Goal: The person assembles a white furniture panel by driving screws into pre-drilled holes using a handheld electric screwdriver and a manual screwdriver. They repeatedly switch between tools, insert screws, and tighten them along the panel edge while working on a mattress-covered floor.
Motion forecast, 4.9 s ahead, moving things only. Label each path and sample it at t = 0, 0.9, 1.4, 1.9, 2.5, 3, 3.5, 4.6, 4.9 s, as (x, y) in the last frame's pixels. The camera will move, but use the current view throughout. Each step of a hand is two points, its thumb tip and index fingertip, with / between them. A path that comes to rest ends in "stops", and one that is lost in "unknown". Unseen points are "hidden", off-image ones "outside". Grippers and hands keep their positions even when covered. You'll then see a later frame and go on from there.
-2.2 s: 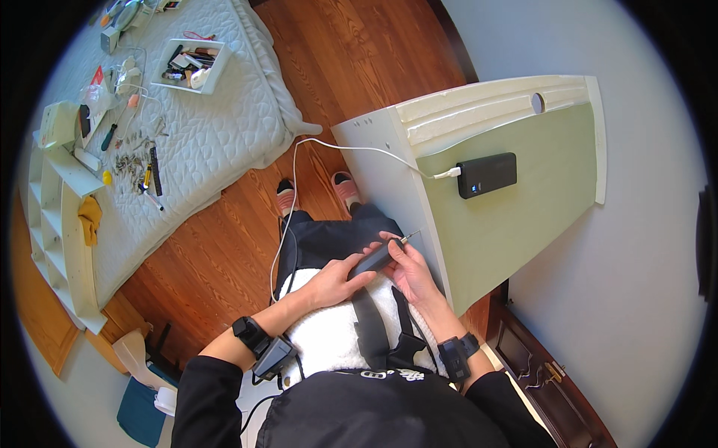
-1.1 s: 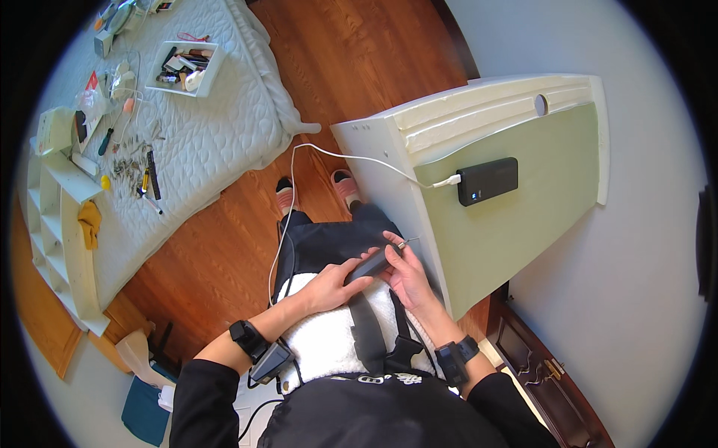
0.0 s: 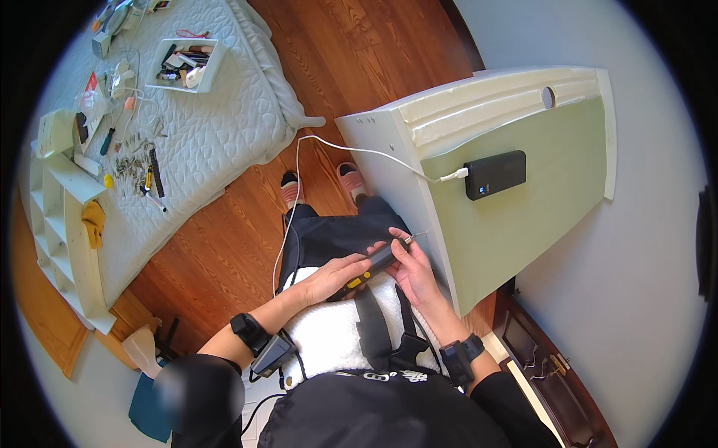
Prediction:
black electric screwdriver: (378, 261) (376, 259) (377, 260) (376, 261) (355, 261) (171, 245) (185, 251) (177, 228) (188, 233)
long silver screw: hidden hidden hidden hidden hidden hidden (182, 122) (200, 171) (223, 175)
left hand: (367, 263)/(372, 267) (374, 275)/(370, 263) (374, 276)/(372, 264) (373, 276)/(371, 264) (355, 279)/(356, 267) (172, 252)/(179, 252) (183, 254)/(191, 258) (174, 239)/(184, 238) (179, 254)/(192, 239)

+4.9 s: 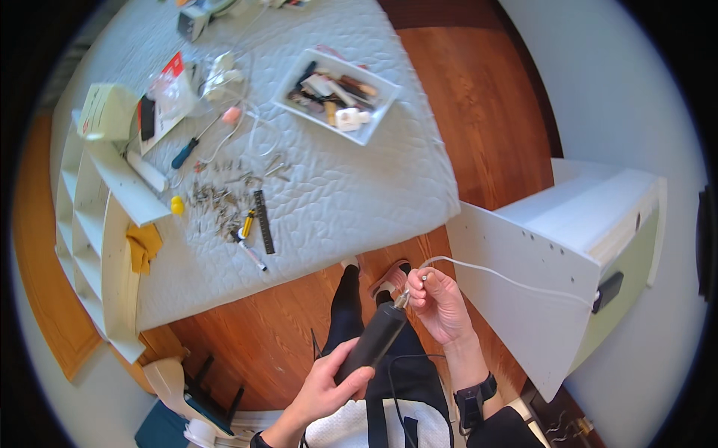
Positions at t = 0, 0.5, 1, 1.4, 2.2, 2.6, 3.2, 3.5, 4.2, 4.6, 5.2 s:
black electric screwdriver: (374, 340) (436, 366) (399, 374) (358, 356) (328, 331) (324, 330) (310, 326) (337, 333) (489, 368) (507, 361) (512, 358)
long silver screw: (424, 278) (469, 321) (437, 322) (366, 263) (270, 157) hidden hidden hidden hidden hidden hidden
small silver screw: hidden hidden hidden hidden (246, 159) (234, 160) (250, 191) (422, 279) (542, 332) (542, 333) (545, 337)
left hand: (369, 369)/(371, 346) (432, 395)/(429, 369) (396, 403)/(397, 374) (357, 381)/(363, 361) (325, 347)/(337, 341) (320, 346)/(333, 339) (308, 344)/(320, 338) (338, 359)/(343, 348) (489, 386)/(482, 369) (507, 380)/(498, 361) (511, 377)/(502, 358)
right hand: (431, 277)/(415, 273) (485, 322)/(474, 320) (443, 323)/(434, 326) (363, 268)/(364, 267) (262, 158)/(267, 159) (232, 164)/(241, 158) (241, 195)/(243, 185) (419, 289)/(414, 270) (551, 338)/(546, 329) (549, 337)/(544, 329) (557, 338)/(551, 331)

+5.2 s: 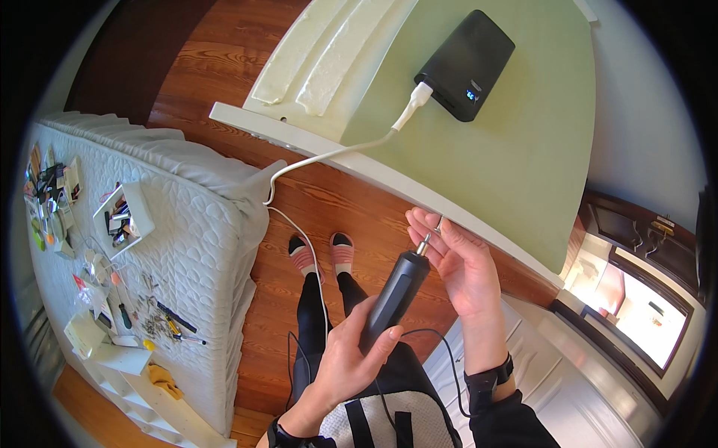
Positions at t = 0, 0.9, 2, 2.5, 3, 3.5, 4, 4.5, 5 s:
black electric screwdriver: (394, 297) (404, 281) (410, 297) (410, 290) (411, 281) stops
left hand: (399, 330)/(383, 303) (406, 316)/(391, 284) (415, 327)/(398, 302) (416, 317)/(398, 290) (415, 312)/(399, 287) stops

